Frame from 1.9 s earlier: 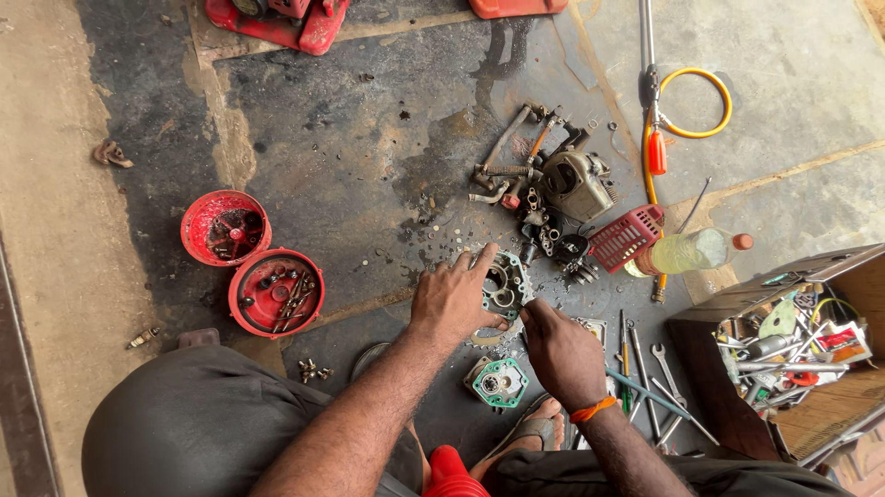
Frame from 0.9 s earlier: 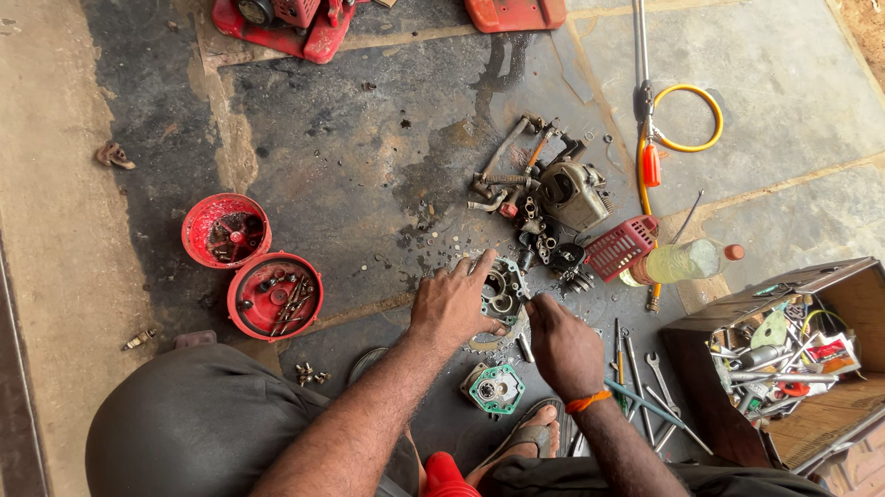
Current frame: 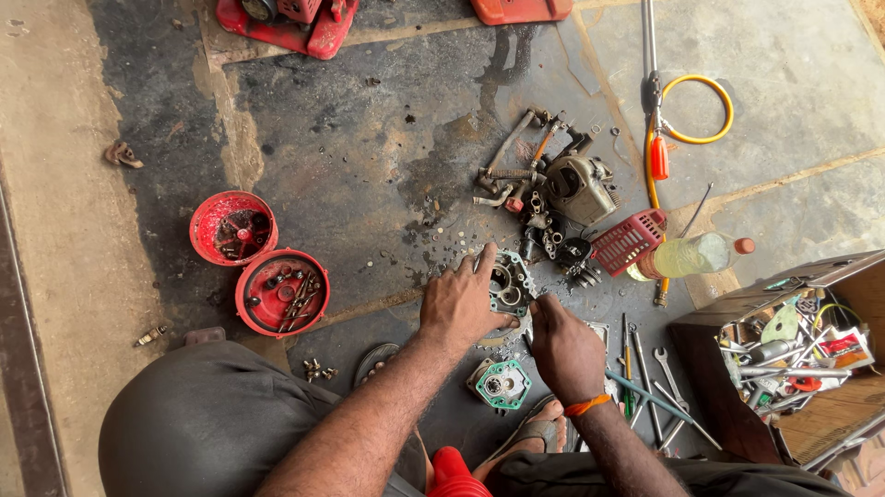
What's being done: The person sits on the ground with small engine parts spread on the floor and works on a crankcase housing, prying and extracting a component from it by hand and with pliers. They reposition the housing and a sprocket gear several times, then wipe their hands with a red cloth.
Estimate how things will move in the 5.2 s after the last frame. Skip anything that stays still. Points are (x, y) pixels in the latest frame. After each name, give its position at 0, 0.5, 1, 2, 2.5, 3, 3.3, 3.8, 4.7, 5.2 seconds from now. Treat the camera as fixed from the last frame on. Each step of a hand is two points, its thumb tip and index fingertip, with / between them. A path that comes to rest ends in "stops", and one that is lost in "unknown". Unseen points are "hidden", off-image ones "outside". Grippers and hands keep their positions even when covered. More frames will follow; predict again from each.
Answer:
green-handled utility knife: (532, 304) (536, 302) (537, 299) (535, 297) (537, 303) (540, 309) (541, 312) (542, 310) (519, 325) (524, 319)
left hand: (516, 328)/(486, 241) (518, 324)/(482, 241) (519, 323)/(479, 242) (519, 322)/(477, 241) (519, 319)/(478, 243) (513, 323)/(476, 241) (511, 325)/(476, 241) (488, 341)/(473, 234) (516, 343)/(482, 259) (524, 341)/(484, 262)

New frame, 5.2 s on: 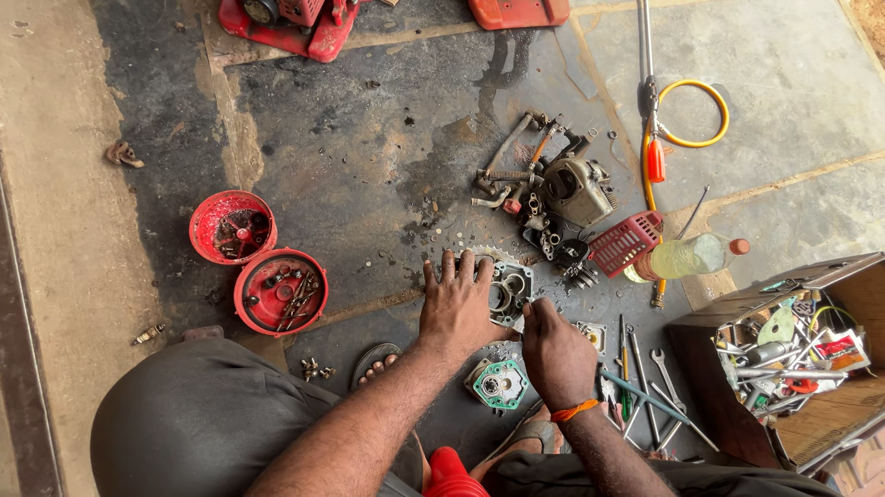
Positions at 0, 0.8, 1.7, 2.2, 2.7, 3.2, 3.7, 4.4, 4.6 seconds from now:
green-handled utility knife: (521, 319) (522, 318) (523, 316) (523, 314) (529, 305) (527, 303) (569, 293) (570, 319) (563, 301)
left hand: (521, 340)/(482, 263) (509, 338)/(482, 259) (505, 340)/(485, 258) (507, 339)/(484, 257) (508, 335)/(485, 254) (508, 332)/(483, 258) (527, 334)/(459, 304) (490, 278)/(478, 268) (484, 282)/(455, 287)
right hand: (527, 308)/(536, 320) (526, 309)/(536, 320) (527, 315)/(539, 320) (526, 315)/(539, 322) (525, 310)/(540, 319) (523, 308)/(536, 319) (562, 291)/(567, 296) (555, 319)/(562, 318) (554, 311)/(558, 311)

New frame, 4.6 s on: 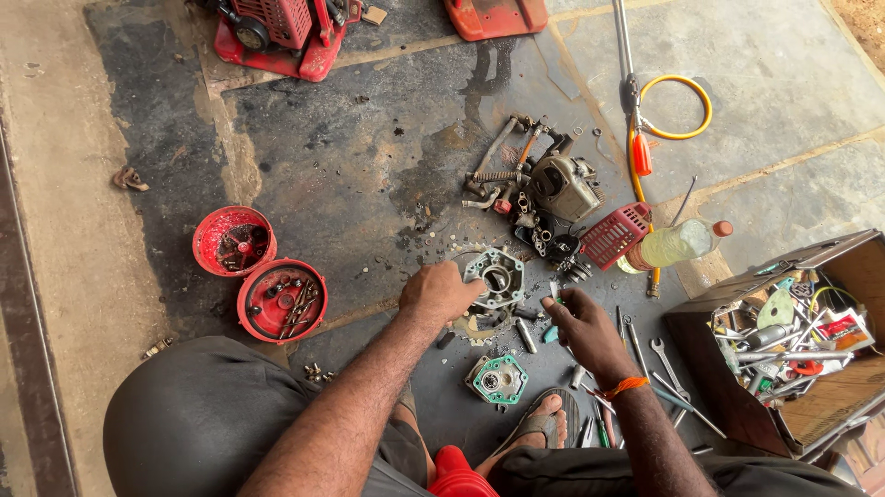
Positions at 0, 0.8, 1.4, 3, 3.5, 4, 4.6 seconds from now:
metal crankcase housing: (492, 280) (480, 281) (464, 273) (485, 282) (498, 231) (521, 249) (520, 245)
green-handled utility knife: (556, 294) (532, 373) stops
pink-handled pliers: hidden (623, 402) (623, 402) (782, 319) (576, 367) (550, 373) (548, 336)
left hand: (478, 281)/(451, 288) (477, 283)/(461, 279) (461, 281)/(445, 225) (495, 308)/(480, 240) (510, 261)/(465, 200) (528, 287)/(500, 202) (526, 274)/(493, 192)
right hand: (548, 305)/(553, 305) (547, 349)/(555, 349) (819, 323)/(820, 315) (808, 303)/(800, 270) (579, 369)/(553, 351) (546, 371)/(536, 383) (540, 374)/(550, 379)

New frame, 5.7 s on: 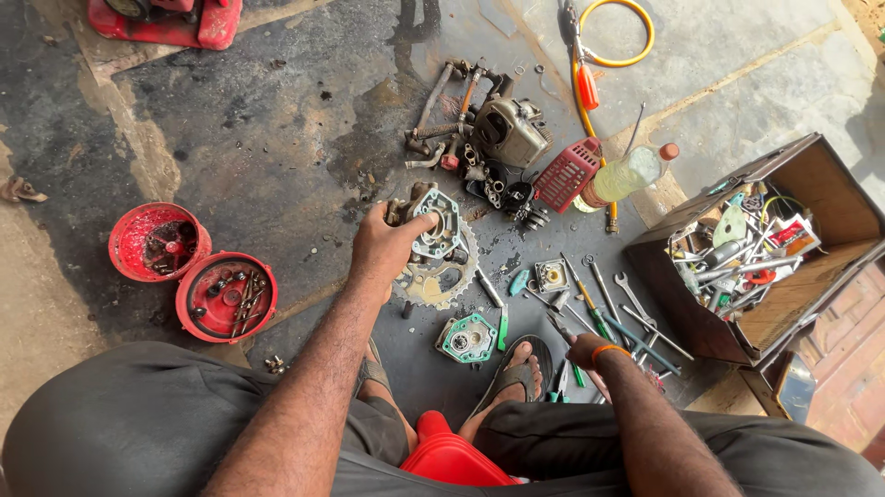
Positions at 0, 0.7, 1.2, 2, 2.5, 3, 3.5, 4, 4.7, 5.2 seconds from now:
metal crankcase housing: (433, 225) (432, 239) (430, 238) (445, 252) stops
green-handled utility knife: (502, 327) (502, 327) (501, 333) (520, 262) (464, 261) (460, 264) stops
left hand: (432, 218)/(415, 213) (423, 230)/(412, 236) (423, 238)/(396, 225) (432, 239)/(413, 254) (434, 233)/(411, 227) (432, 236)/(409, 230) (435, 236)/(413, 224) (439, 233)/(425, 213) stops
right hand: (552, 353)/(567, 356) (497, 333)/(513, 325) (485, 314)/(509, 311) (525, 262)/(523, 260) (465, 263)/(468, 256) stops

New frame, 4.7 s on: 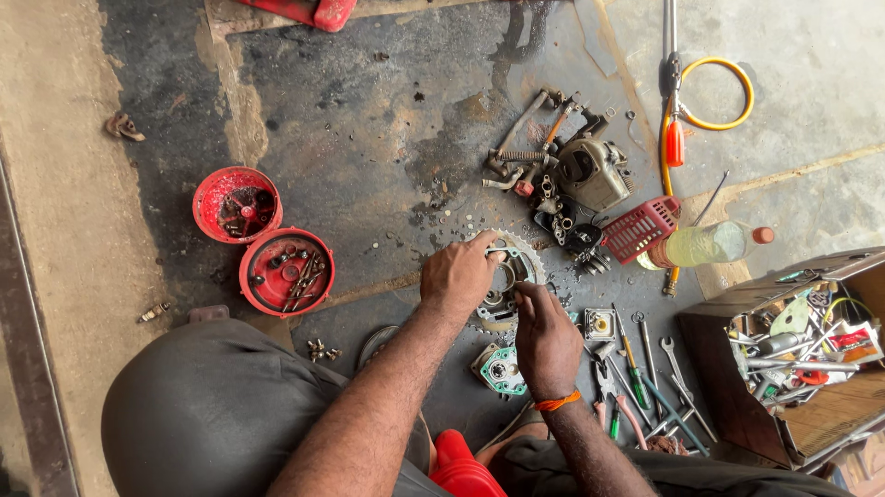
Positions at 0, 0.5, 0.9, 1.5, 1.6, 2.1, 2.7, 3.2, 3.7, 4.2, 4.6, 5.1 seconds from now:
green-handled utility knife: (523, 294) (523, 297) (535, 302) (565, 311) (557, 307) (534, 294) (535, 297) (535, 298) (528, 300) stops
right hand: (519, 296)/(521, 289) (523, 299)/(525, 291) (538, 299)/(538, 288) (548, 305)/(547, 295) (538, 304)/(537, 292) (521, 291)/(520, 281) (519, 294)/(520, 283) stops

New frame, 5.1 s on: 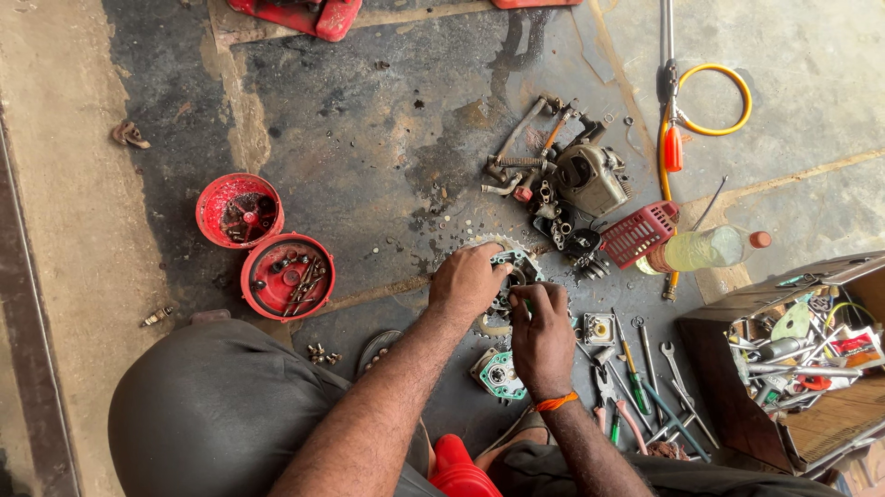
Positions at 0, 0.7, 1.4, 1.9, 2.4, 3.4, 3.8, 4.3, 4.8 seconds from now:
metal crankcase housing: (513, 279) (503, 287) (516, 301) stops
green-handled utility knife: (526, 306) (582, 290) (562, 306) (553, 305) (549, 308) (551, 311) stops
left hand: (508, 268)/(496, 253) (490, 281)/(466, 286) (508, 289)/(477, 276) (509, 295)/(484, 290) (511, 297)/(487, 293) stops
right hand: (512, 298)/(516, 294) (578, 290)/(576, 289) (554, 300)/(559, 300) (542, 294)/(548, 293) (541, 293)/(547, 299) (541, 295)/(546, 300) (540, 297)/(545, 299) (539, 295)/(546, 300) (542, 302)/(548, 300)

